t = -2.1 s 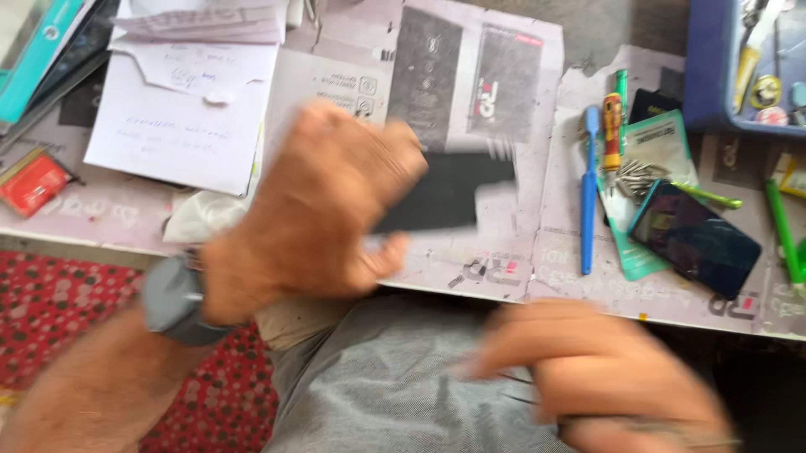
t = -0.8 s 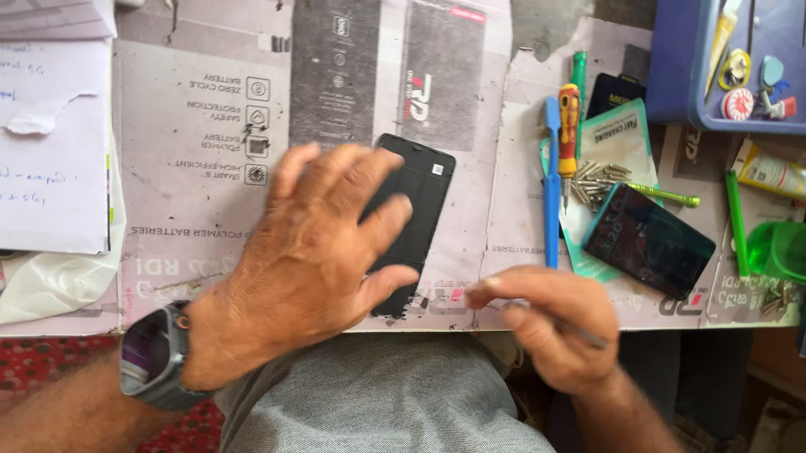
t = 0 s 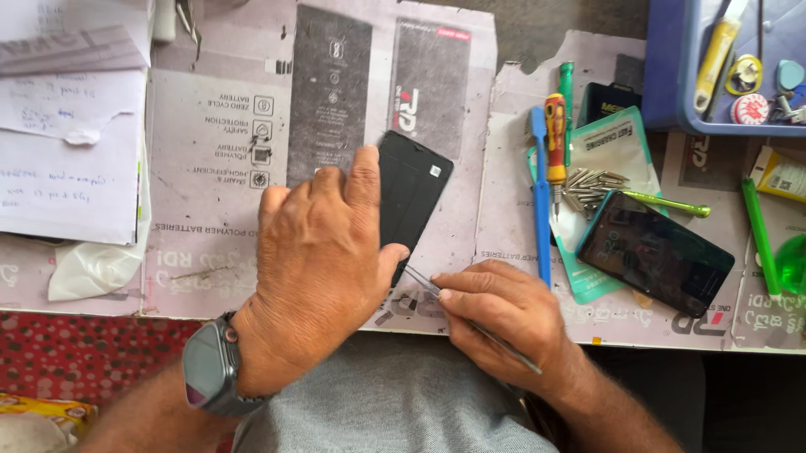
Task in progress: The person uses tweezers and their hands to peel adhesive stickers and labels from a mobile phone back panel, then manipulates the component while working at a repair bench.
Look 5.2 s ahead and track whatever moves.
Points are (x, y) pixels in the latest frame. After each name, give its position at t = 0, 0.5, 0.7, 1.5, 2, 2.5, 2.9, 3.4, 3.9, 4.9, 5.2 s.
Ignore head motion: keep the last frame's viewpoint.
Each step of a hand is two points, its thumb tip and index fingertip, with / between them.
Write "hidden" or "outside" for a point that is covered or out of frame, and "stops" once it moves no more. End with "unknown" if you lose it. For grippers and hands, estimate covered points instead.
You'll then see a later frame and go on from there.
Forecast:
black phone back panel: (390, 220) (400, 220) (385, 217) (366, 219) (375, 217) (369, 231) stops
metal tweezers: (472, 320) (462, 320) (485, 290) (460, 268) (423, 257) (461, 279) (487, 276) (491, 254) (491, 254) (498, 252) (497, 250)
left hand: (398, 255)/(364, 146) (393, 248)/(412, 209) (390, 241)/(391, 214) (384, 225)/(392, 197) (387, 240)/(394, 215) (391, 234)/(404, 205) (390, 239)/(401, 215) (389, 242)/(401, 215) (388, 242)/(405, 210) stops
right hand: (444, 309)/(450, 295) (437, 311)/(438, 291) (452, 281)/(458, 265) (433, 259)/(439, 245) (440, 266)/(440, 257) (443, 271)/(434, 257) (457, 259)/(461, 248) (463, 241)/(471, 233) (462, 236)/(474, 232) stops

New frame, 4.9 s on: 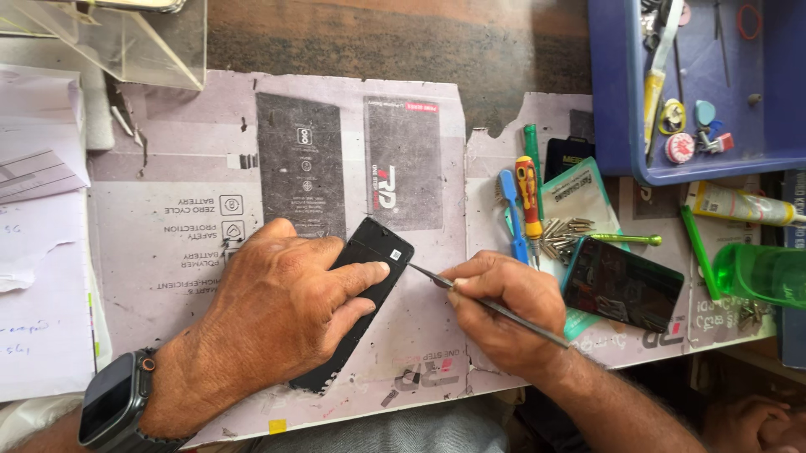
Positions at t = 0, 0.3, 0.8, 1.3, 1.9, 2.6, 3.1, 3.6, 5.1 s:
black phone back panel: (353, 303) (351, 304) (352, 305) (353, 302) (353, 299) (351, 303) (351, 304) (353, 305) (350, 337)
metal tweezers: (489, 306) (488, 305) (483, 312) (483, 308) (490, 301) (483, 309) (486, 303) (486, 310) (403, 297)
left hand: (370, 310)/(383, 272) (370, 311)/(385, 272) (371, 313)/(387, 270) (371, 310)/(387, 270) (370, 308)/(385, 268) (370, 310)/(385, 270) (372, 311)/(387, 271) (372, 310)/(382, 274) (365, 343)/(381, 312)
right hand: (455, 292)/(468, 291) (451, 290)/(467, 287) (448, 295)/(463, 293) (448, 291)/(465, 291) (453, 282)/(467, 282) (447, 294)/(462, 291) (452, 286)/(466, 286) (451, 294)/(464, 293) (406, 267)/(415, 257)

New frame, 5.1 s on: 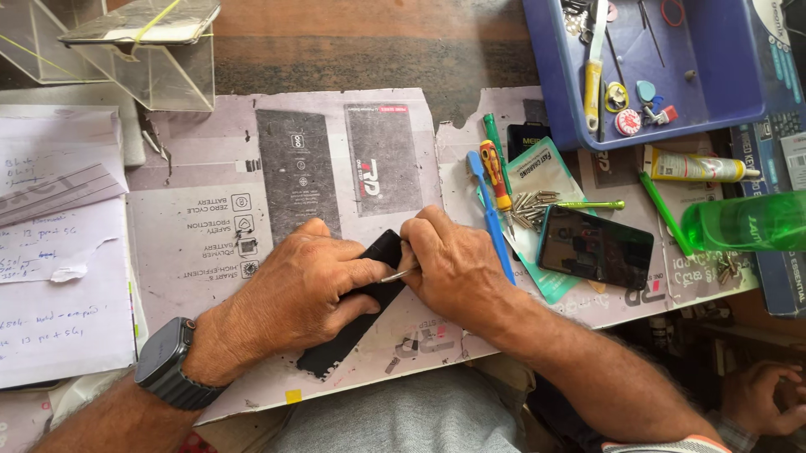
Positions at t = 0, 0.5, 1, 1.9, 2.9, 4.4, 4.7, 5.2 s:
black phone back panel: (359, 305) (361, 300) (366, 308) (425, 329) (423, 327) (433, 327) (432, 326) (422, 321)
metal tweezers: (403, 273) (425, 249) (457, 226) (451, 276) (429, 285) (467, 252) (450, 264) (441, 280)
left hand: (372, 310)/(384, 281) (375, 312)/(388, 283) (368, 278)/(351, 264) (355, 276)/(356, 268) (352, 270)/(339, 270) (363, 252)/(349, 260) (371, 268)/(361, 276) (362, 274)/(355, 278)
right hand: (404, 247)/(410, 236) (406, 249)/(411, 239) (414, 260)/(401, 250) (415, 305)/(393, 293) (407, 302)/(395, 294) (418, 286)/(405, 283) (408, 298)/(393, 295) (402, 299)/(391, 293)

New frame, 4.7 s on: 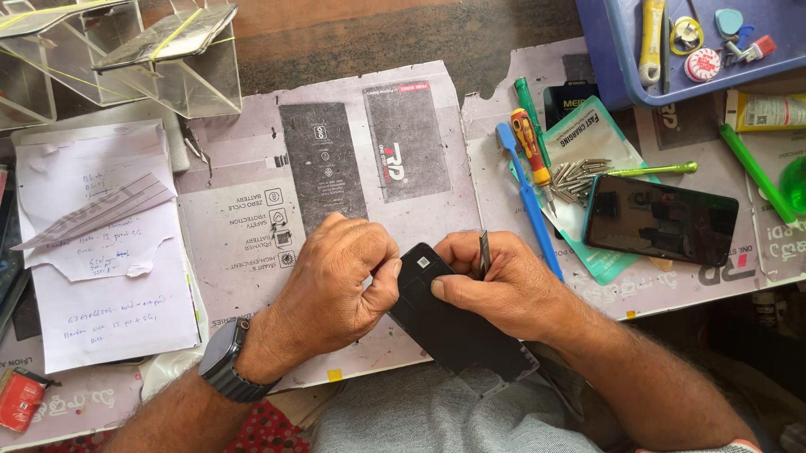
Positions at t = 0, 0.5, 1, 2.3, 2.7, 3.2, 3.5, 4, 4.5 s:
black phone back panel: (461, 320) (451, 313) (470, 315) (457, 311) (450, 287) (431, 287) (417, 288) stops
metal tweezers: (484, 254) (473, 271) (520, 254) (503, 240) (523, 224) (508, 246) (493, 288) (501, 263) (507, 275)
left hand: (395, 261)/(385, 269) (388, 267)/(380, 272) (361, 248)/(354, 258) (373, 254)/(394, 258) (398, 274)/(390, 283) (391, 266)/(370, 282) (376, 254)/(372, 261) (380, 241)/(371, 253) (378, 236)/(368, 256)
right hand: (438, 290)/(424, 286) (432, 290)/(422, 285) (462, 281)/(451, 280) (448, 269)/(442, 270) (464, 244)/(453, 231) (448, 258)/(446, 249) (435, 282)/(445, 275) (436, 271)/(449, 267) (438, 272)/(454, 275)

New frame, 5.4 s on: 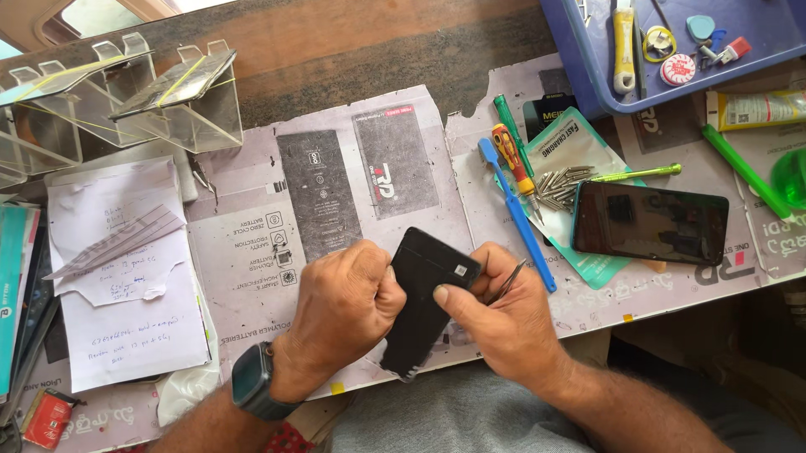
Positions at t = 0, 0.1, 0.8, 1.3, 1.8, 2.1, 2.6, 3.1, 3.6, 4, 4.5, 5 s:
black phone back panel: (424, 306) (421, 303) (405, 264) (352, 253) (355, 259) (356, 254) (332, 261) (343, 259) (336, 254) (361, 274) (359, 252) (376, 247)
metal tweezers: (508, 282) (501, 287) (464, 340) (492, 265) (447, 280) (452, 262) (485, 245) (463, 261) (486, 252) (463, 249) (510, 275) (478, 325)
left hand: (392, 268)/(378, 279) (382, 261)/(371, 279) (428, 321)/(420, 264) (372, 279)/(378, 262) (378, 273)/(383, 264) (377, 266)/(381, 258) (362, 271)/(360, 258) (371, 273)/(371, 263) (359, 267)/(361, 250) (382, 290)/(379, 258) (371, 261)/(344, 201) (393, 286)/(379, 238)
right hand: (443, 292)/(460, 291) (440, 294)/(457, 291) (458, 255)/(457, 267) (437, 284)/(432, 279) (431, 285)/(432, 279) (433, 267)/(435, 273) (465, 246)/(473, 246) (427, 270)/(428, 273) (442, 277)/(438, 295) (432, 279)/(421, 280) (483, 258)/(460, 266) (451, 331)/(434, 315)

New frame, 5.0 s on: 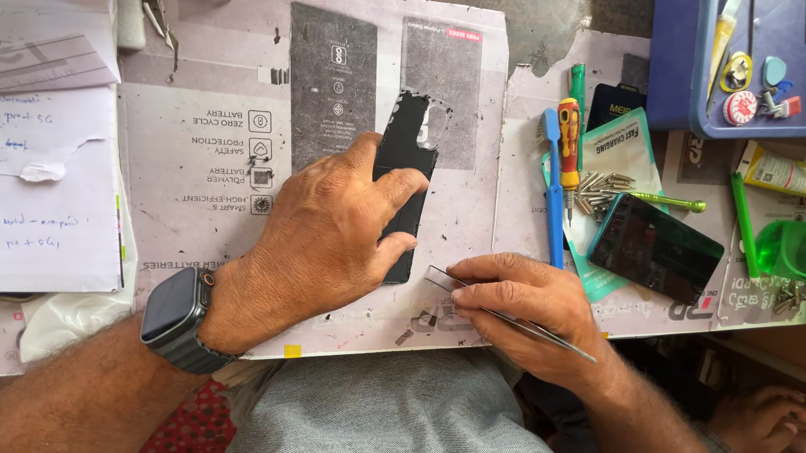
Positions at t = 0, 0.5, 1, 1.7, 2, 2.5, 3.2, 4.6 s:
metal tweezers: (510, 315) (493, 298) (483, 299) (482, 304) (486, 289) (484, 297) (486, 290) (485, 287)
left hand: (410, 242)/(413, 180) (404, 248)/(411, 176) (390, 244)/(400, 184) (398, 246)/(401, 188) (401, 246)/(402, 186) (401, 251)/(406, 185) (402, 250)/(410, 178) (400, 243)/(409, 175)
right hand: (469, 310)/(461, 291) (443, 293)/(455, 279) (437, 288)/(446, 274) (436, 295)/(448, 281) (438, 278)/(449, 268) (435, 287)/(446, 275) (435, 279)/(450, 269) (432, 274)/(452, 267)

